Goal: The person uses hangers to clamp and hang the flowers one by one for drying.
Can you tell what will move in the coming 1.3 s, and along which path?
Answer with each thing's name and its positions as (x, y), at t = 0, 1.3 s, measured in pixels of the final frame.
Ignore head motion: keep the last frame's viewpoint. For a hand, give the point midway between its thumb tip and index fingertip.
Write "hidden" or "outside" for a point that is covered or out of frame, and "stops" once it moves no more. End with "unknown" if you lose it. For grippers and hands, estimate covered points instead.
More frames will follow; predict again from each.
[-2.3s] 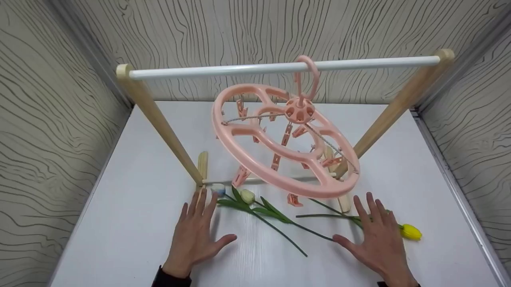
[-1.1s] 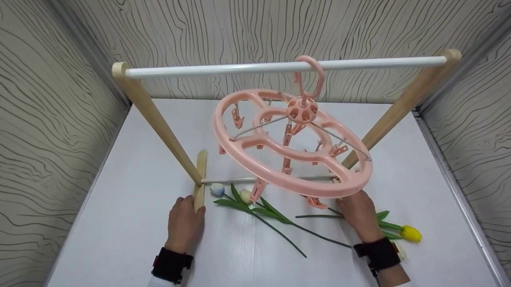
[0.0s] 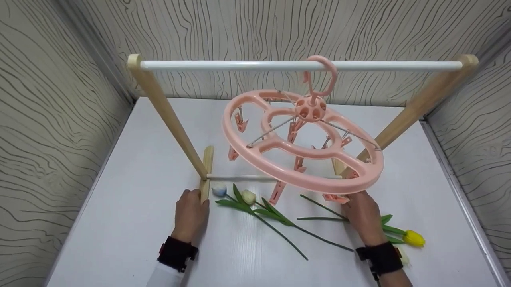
right hand: (347, 201) (360, 212)

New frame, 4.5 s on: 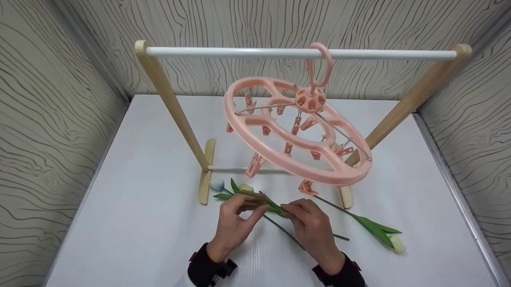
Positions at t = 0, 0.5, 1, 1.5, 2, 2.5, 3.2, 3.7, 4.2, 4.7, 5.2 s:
yellow tulip: (281, 208) (271, 206) (268, 210) (263, 210) (264, 210) (272, 210) (284, 204) (288, 198) (289, 198) (282, 193) (274, 189)
left hand: (272, 210) (270, 206) (268, 206) (264, 207) (267, 208) (276, 208) (288, 203) (293, 200) (293, 196) (288, 190) (278, 185)
right hand: (288, 217) (277, 219) (284, 217) (313, 201) (319, 190) (317, 187) (308, 194) (306, 192) (303, 193) (308, 202) (322, 222)

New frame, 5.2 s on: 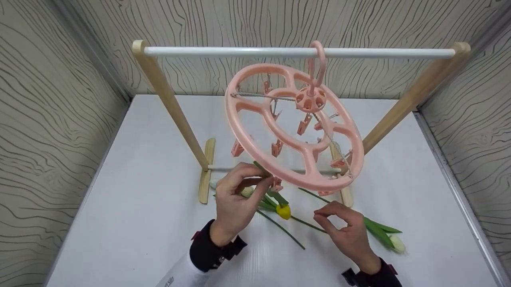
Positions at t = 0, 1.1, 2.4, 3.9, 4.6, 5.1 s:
yellow tulip: (271, 188) (259, 180) (242, 162) stops
white tulip: (366, 221) (355, 214) (348, 222) (279, 211) (273, 209) (266, 205)
left hand: (276, 184) (262, 179) (258, 212) (274, 210) (268, 207) (259, 203)
right hand: (321, 222) (357, 220) (350, 232) (287, 226) (287, 216) (281, 198)

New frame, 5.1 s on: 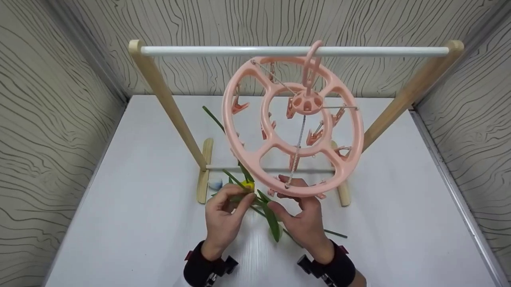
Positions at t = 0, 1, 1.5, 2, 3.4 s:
white tulip: (263, 204) (262, 200) (265, 199) (266, 199) (259, 195)
left hand: (257, 202) (258, 197) (266, 197) (268, 198) (261, 190)
right hand: (280, 197) (277, 199) (276, 199) (274, 196) (286, 223)

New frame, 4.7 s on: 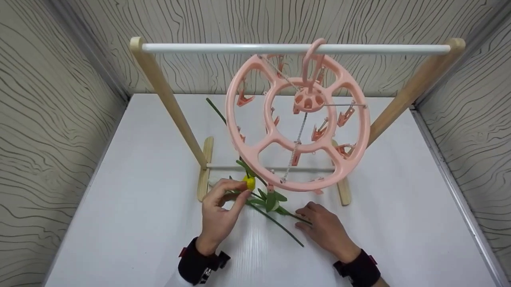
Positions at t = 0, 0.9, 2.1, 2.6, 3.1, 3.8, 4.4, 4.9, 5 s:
white tulip: (288, 213) (290, 215) (290, 232) (290, 234) (285, 227) (274, 223) (256, 212) (237, 207) (233, 204)
left hand: (255, 196) (258, 213) (270, 232) (267, 234) (261, 232) (245, 229) (244, 228) (240, 227) (240, 225)
right hand: (301, 228) (304, 228) (307, 243) (306, 244) (306, 241) (339, 228) (337, 196) (330, 187) (332, 187)

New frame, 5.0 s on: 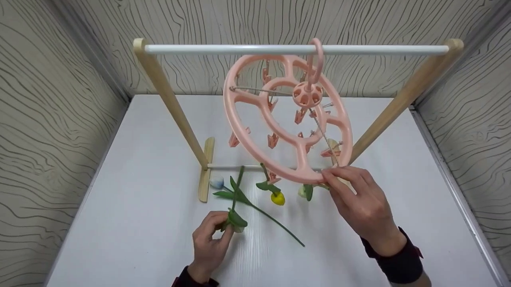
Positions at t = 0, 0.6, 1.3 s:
right hand: (332, 186) (349, 178) (363, 164)

